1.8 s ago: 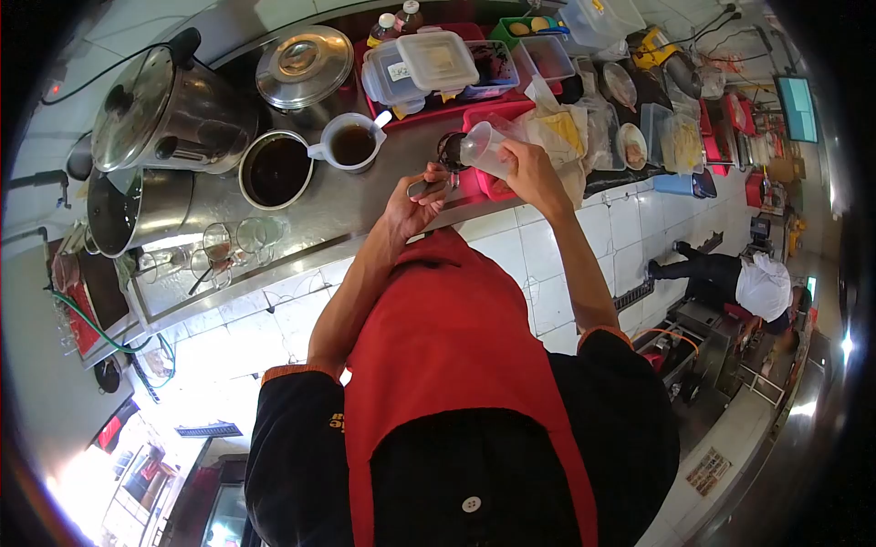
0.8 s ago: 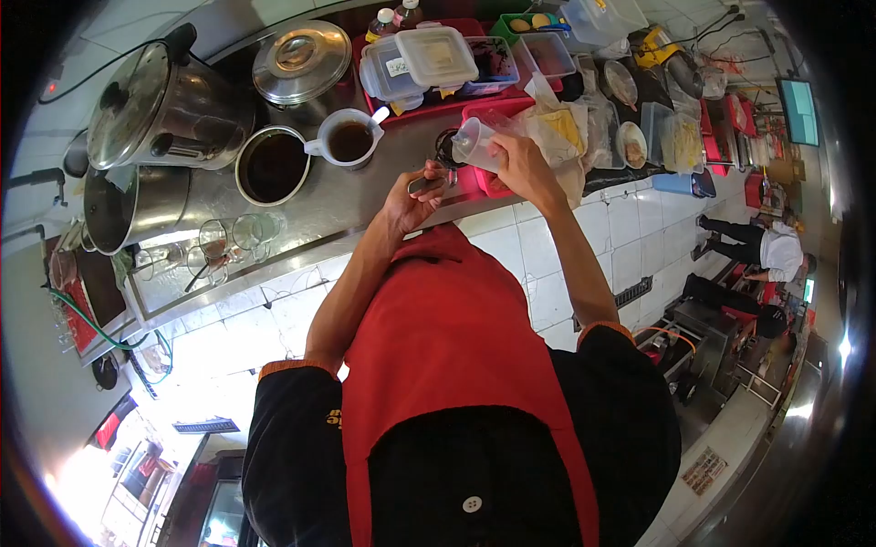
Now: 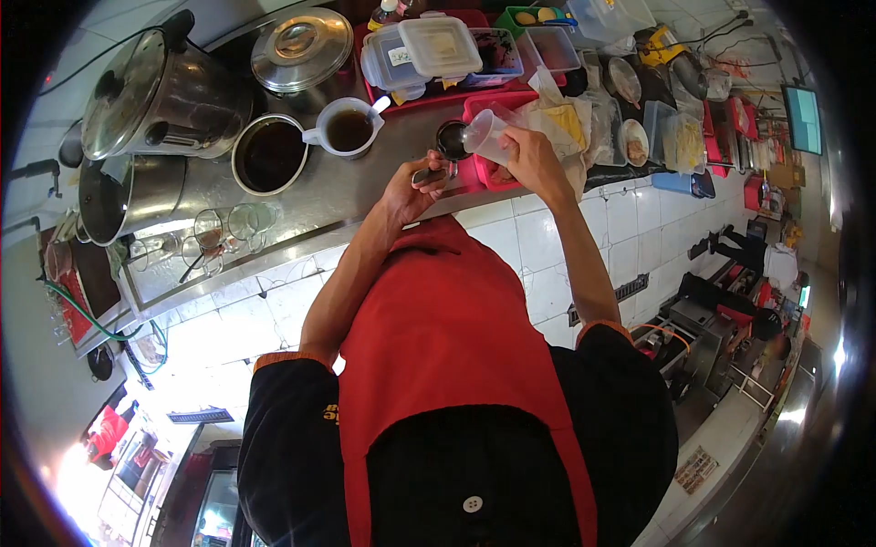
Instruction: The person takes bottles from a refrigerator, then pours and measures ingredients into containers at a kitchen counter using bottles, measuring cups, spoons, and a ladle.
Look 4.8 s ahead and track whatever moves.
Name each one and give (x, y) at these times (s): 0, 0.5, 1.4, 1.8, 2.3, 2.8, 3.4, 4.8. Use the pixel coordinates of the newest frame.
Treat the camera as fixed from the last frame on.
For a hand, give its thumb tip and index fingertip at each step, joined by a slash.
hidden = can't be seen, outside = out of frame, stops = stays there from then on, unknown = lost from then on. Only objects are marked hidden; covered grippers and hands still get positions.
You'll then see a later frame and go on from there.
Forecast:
clear plastic measuring cup: (489, 137) (491, 145) (495, 137) (489, 135) (497, 129) (470, 200) (420, 150) (556, 134)
metal spoon: (428, 176) (436, 179) (444, 175) (436, 165) (443, 172) (451, 159) (435, 208) hidden
left hand: (435, 154)/(435, 151) (442, 155)/(443, 154) (450, 151)/(454, 153) (444, 149)/(444, 145) (449, 147)/(452, 150) (455, 162)/(457, 183) (449, 177)/(442, 187) (498, 66)/(486, 75)
right hand: (509, 138)/(506, 137) (514, 145)/(508, 145) (509, 141)/(504, 140) (495, 139)/(492, 139) (511, 133)/(507, 131) (494, 194)/(485, 201) (418, 199)/(409, 176) (564, 139)/(565, 143)

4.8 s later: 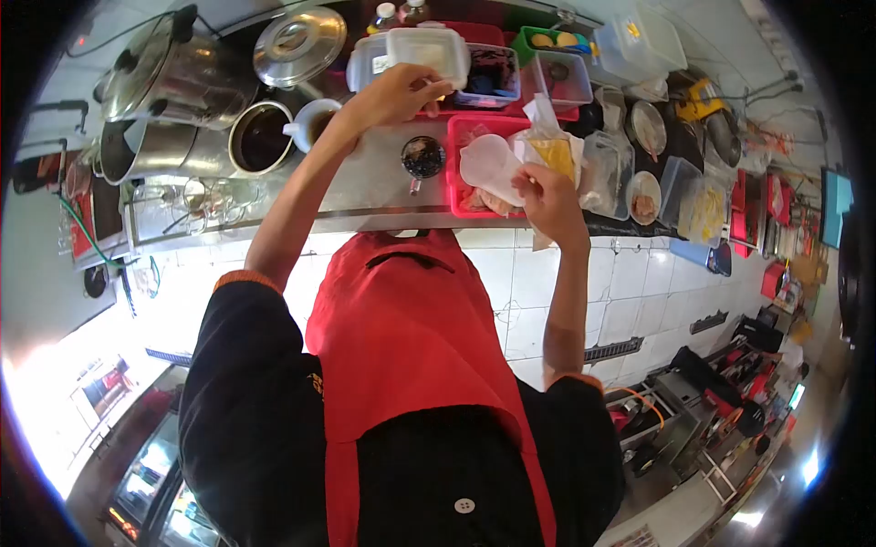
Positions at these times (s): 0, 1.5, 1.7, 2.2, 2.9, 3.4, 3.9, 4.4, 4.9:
clear plastic measuring cup: (490, 165) (88, 200) (132, 121) (127, 140) (258, 148) (415, 163) (433, 171) (336, 187) (325, 181)
left hand: (449, 84)/(443, 93) (266, 213)/(261, 236) (267, 212)/(257, 237) (268, 213)/(256, 237) (114, 211)/(113, 213) (124, 132)/(115, 134) (122, 134)/(118, 136) (114, 154)/(114, 149) (107, 149)/(106, 152)
right hand: (519, 174)/(522, 179) (100, 194)/(104, 194) (130, 136)/(131, 129) (118, 135)/(124, 135) (285, 139)/(300, 147) (450, 163)/(451, 165) (464, 174)/(468, 186) (358, 205)/(354, 210) (343, 197)/(347, 189)

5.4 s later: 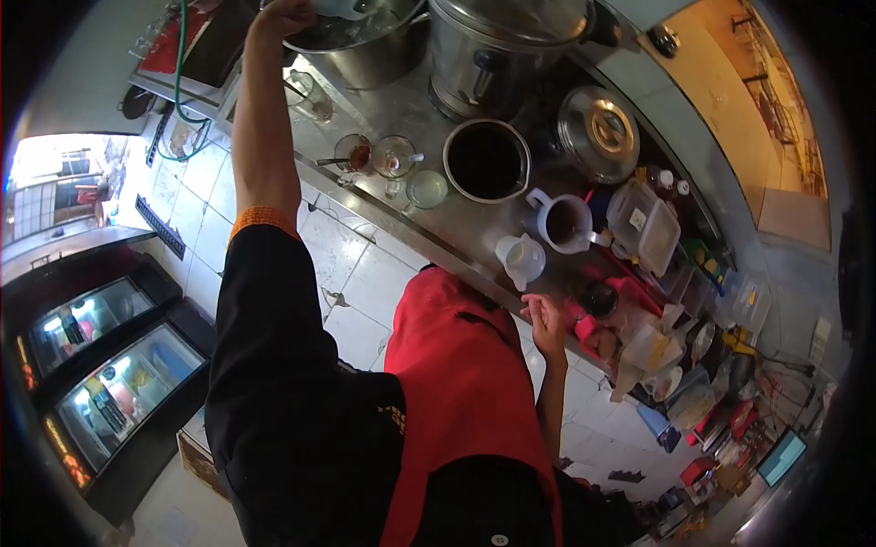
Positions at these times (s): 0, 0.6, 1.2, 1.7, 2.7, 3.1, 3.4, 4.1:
translucent plastic scoop jug: (342, 7) (335, 23) (320, 37) hidden hidden hidden hidden hidden
clear glass mug: hidden hidden hidden hidden hidden (416, 144) (409, 151) (409, 354)
left hand: outside (323, 1)/(310, 5) (322, 53)/(308, 57) (327, 302)/(323, 300) (381, 358)/(381, 357) (383, 365)/(387, 367) (371, 355)/(376, 357) (410, 336)/(413, 340)
right hand: (533, 297)/(526, 295) (523, 306)/(520, 304) (503, 315)/(502, 311) (479, 324)/(478, 319) (429, 218)/(432, 208) (404, 143)/(412, 140) (397, 145)/(404, 143) (416, 356)/(416, 347)

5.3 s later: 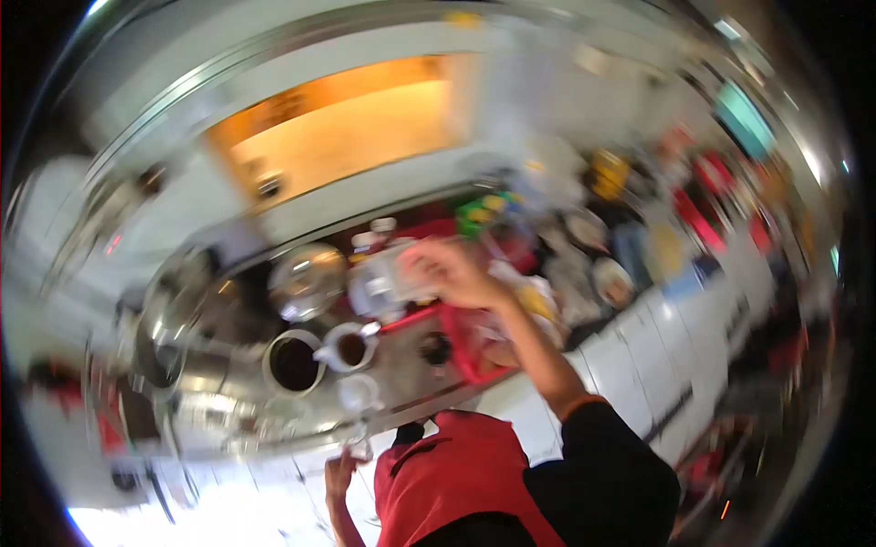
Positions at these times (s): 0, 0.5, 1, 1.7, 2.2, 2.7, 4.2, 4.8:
clear glass mug: (356, 443) (325, 421) (327, 423) (325, 401) (325, 400) (319, 400) (325, 400) (327, 400)
long-handled metal ladle: (148, 181) (148, 181) (167, 252) (300, 356) (303, 357) (305, 356) (328, 400) (320, 400)
left hand: (343, 443)/(360, 457) (326, 427)/(338, 438) (328, 430)/(336, 440) (301, 390)/(311, 390) (303, 383)/(311, 387) (299, 384)/(307, 386) (304, 395)/(315, 398) (305, 393)/(315, 397)
right hand: (411, 275)/(402, 261) (114, 146)/(123, 135) (105, 218)/(119, 216) (277, 355)/(279, 355) (281, 353)/(282, 353) (286, 349)/(285, 349) (368, 421)/(350, 420) (341, 396)/(331, 395)

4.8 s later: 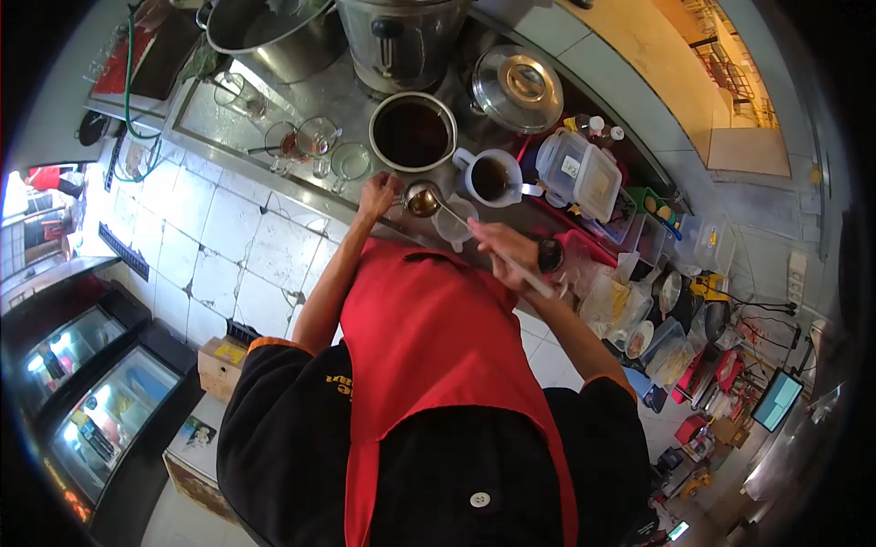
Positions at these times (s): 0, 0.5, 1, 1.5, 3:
translucent plastic scoop jug: outside outside outside hidden (246, 9)
long-handled metal ladle: (433, 204) outside outside hidden hidden
left hand: (396, 169)/(397, 179) (391, 175)/(390, 184) (372, 63)/(361, 71) unknown

